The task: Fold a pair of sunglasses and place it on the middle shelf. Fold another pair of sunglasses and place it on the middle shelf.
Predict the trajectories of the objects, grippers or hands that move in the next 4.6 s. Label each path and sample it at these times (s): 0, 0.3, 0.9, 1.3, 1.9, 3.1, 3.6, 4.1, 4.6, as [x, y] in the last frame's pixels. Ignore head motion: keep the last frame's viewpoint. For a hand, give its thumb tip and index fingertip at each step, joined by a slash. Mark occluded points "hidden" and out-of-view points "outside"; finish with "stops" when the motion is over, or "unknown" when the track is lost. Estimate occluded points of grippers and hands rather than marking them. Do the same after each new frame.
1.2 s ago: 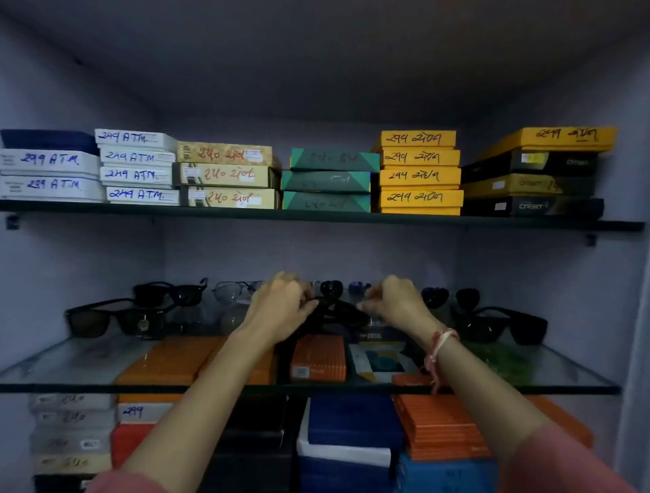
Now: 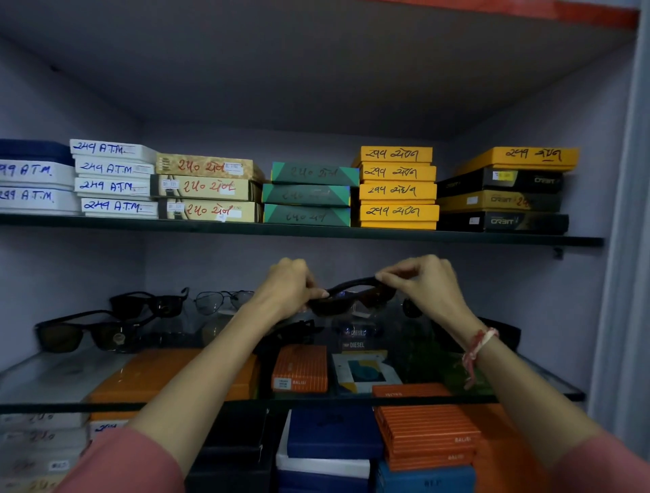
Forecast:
dark sunglasses with brownish lenses: [350, 298] [362, 298] [381, 320] [386, 334] [361, 335] stops
black sunglasses: [288, 332] [288, 332] [288, 332] [287, 333] [284, 334] [296, 310] [306, 331] stops
brown-tinted sunglasses: hidden hidden [257, 326] [257, 326] hidden hidden hidden [216, 326] [213, 305]
left hand: [327, 292]/[316, 294] [340, 285]/[328, 283] [346, 301]/[331, 308] [355, 318]/[343, 320] [261, 323]/[254, 308] [257, 290]/[237, 298] [265, 312]/[252, 318] [232, 326]/[214, 314] [210, 306]/[205, 295]
right hand: [376, 275]/[380, 273] [393, 283]/[399, 275] [418, 299]/[430, 305] [417, 312]/[426, 312] [326, 309]/[315, 296] [321, 291]/[337, 297] [336, 309]/[344, 311] [306, 288]/[318, 281] [225, 292]/[238, 296]

